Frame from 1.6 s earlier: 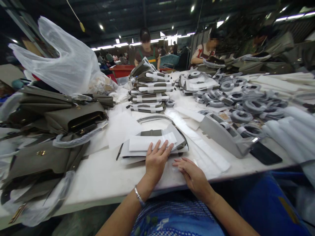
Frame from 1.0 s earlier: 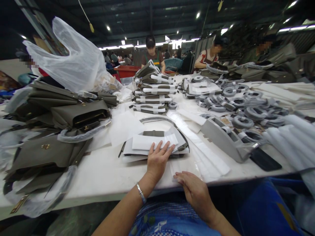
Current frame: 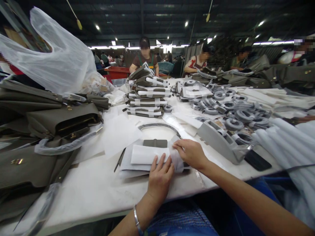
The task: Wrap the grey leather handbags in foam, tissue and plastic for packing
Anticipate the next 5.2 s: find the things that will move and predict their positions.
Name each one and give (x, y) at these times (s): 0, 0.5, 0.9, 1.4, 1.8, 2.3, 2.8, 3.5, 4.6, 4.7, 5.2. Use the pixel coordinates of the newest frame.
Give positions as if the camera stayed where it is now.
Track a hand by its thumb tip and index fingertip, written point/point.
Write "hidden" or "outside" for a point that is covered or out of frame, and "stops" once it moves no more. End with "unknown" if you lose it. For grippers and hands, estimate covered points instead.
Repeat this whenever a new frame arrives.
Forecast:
piece of clear tape: hidden hidden hidden hidden hidden (256, 149) (243, 154) (171, 153) (169, 144) (170, 146) (171, 152)
left hand: (171, 168)/(174, 165) (169, 168)/(174, 159) (175, 168)/(175, 157) (174, 167)/(176, 157) (173, 168)/(178, 157) (175, 168)/(177, 156) (175, 167)/(176, 156) (172, 166)/(173, 160) stops
right hand: (175, 146)/(174, 149) (171, 147)/(170, 149) (172, 145)/(173, 143) (227, 131)/(233, 139) unknown

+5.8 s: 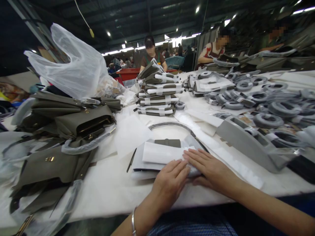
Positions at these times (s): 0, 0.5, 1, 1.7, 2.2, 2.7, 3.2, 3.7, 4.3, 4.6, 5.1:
grey leather handbag with foam and tissue padding: (167, 153) (172, 150) (169, 144) (167, 139) (164, 137) (168, 134) (185, 156) (185, 160) stops
translucent white wrapping strip: (191, 161) (195, 154) (190, 138) (179, 132) (173, 129) (183, 127) (196, 145) (211, 167) stops
translucent white wrapping strip: hidden hidden (230, 175) (224, 165) (196, 166) (180, 181) (165, 139) (162, 144) (155, 136) (155, 133) (160, 165)
left hand: (186, 177)/(189, 166) (158, 167)/(164, 157) (158, 167)/(157, 152) (151, 162)/(150, 152) (149, 161)/(146, 150) (152, 159)/(154, 149) (172, 179)/(183, 175) (175, 182)/(184, 178) (174, 181)/(183, 178) (174, 181)/(183, 177) (173, 182)/(181, 176)
right hand: (193, 176)/(183, 158) (197, 173)/(191, 171) (179, 173)/(184, 171) (216, 149)/(210, 145) (199, 160)/(192, 156) (169, 171)/(160, 158) (179, 141)/(174, 137) (161, 134)/(162, 137) (152, 132)/(153, 131) (155, 130)/(155, 131) (170, 167)/(164, 170)

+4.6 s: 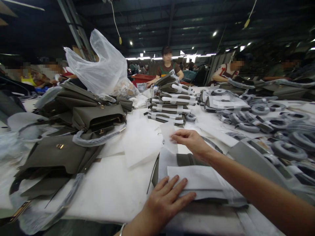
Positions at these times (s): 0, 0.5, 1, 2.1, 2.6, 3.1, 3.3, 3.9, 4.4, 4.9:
translucent white wrapping strip: (169, 141) (173, 176) (182, 201) (181, 198) (184, 204) (179, 195) (179, 195) (177, 194) (173, 216) (177, 225)
left hand: (182, 198)/(194, 195) (181, 198)/(192, 193) (176, 195)/(180, 187) (176, 195)/(185, 186) (176, 196)/(185, 187) (174, 205)/(186, 184) (178, 201)/(185, 184) (177, 199)/(182, 189) (171, 198)/(183, 190) (171, 197)/(184, 190)
right hand: (171, 138)/(170, 139) (183, 180)/(177, 182) (193, 203)/(183, 204) (171, 157)/(174, 163) (189, 188)/(180, 179) (191, 195)/(183, 185) (189, 195)/(184, 188) (186, 196)/(185, 193) outside/(175, 226) outside

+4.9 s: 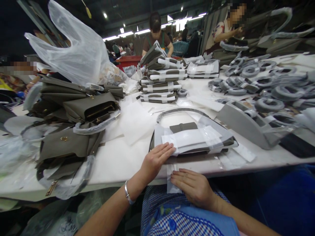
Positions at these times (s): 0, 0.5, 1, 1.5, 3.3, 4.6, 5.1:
translucent white wrapping strip: (172, 172) (173, 170) (170, 146) (170, 145) (172, 143) (167, 143) (168, 144)
piece of clear tape: hidden hidden hidden hidden (284, 132) (164, 140) (164, 140)
right hand: (181, 184)/(171, 182) (184, 181)/(173, 181) (175, 141)/(170, 142) (171, 140)/(174, 140) (289, 133)/(291, 141) (171, 142)/(164, 140) (168, 141)/(166, 138)

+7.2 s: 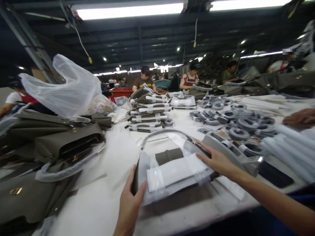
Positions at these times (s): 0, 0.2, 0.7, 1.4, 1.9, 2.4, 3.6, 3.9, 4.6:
grey leather handbag with foam and tissue padding: (172, 170) (163, 158) (161, 161) (161, 166) (168, 190) (166, 190) (168, 190) (170, 190) (173, 178)
translucent white wrapping strip: (199, 168) (191, 147) (182, 144) (189, 150) hidden hidden hidden hidden hidden
translucent white wrapping strip: (156, 182) (150, 169) (150, 172) (149, 179) (162, 208) (160, 210) (164, 208) (167, 204) (172, 189)
coiled wrapped shoulder strap: hidden hidden hidden (206, 114) (176, 148) (165, 150) (167, 143) (171, 145) (174, 159)
left hand: (142, 176)/(133, 165) (139, 172)/(118, 157) (130, 167)/(128, 155) (143, 127)/(143, 137) (165, 129)/(159, 135) (168, 146)/(164, 130) (162, 139)/(156, 137) (163, 139)/(162, 136) (169, 153)/(166, 145)
right hand: (198, 151)/(197, 141) (197, 140)/(193, 130) (203, 119)/(205, 120) (215, 112)/(212, 116) (182, 147)/(181, 146) (171, 168)/(169, 163) (160, 144)/(154, 141) (162, 149)/(155, 142) (172, 158)/(169, 153)

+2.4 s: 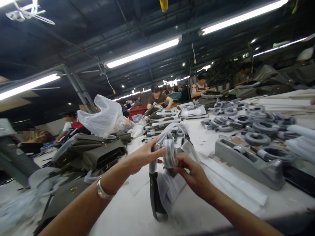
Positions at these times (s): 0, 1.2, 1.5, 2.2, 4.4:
grey leather handbag with foam and tissue padding: (170, 178) (171, 178) (174, 178) (179, 173) (169, 161)
translucent white wrapping strip: (167, 193) (169, 190) (172, 189) (177, 183) (167, 177)
coiled wrapped shoulder strap: (169, 153) (170, 148) (173, 149) (178, 161) (162, 152)
left hand: (168, 148)/(168, 139) (164, 144)/(162, 144) (165, 144)/(167, 143) (172, 155)/(172, 151) (157, 147)/(158, 145)
right hand: (175, 167)/(174, 164) (165, 148)/(161, 148) (167, 152)/(162, 148) (176, 160)/(174, 157) (207, 157)/(206, 154)

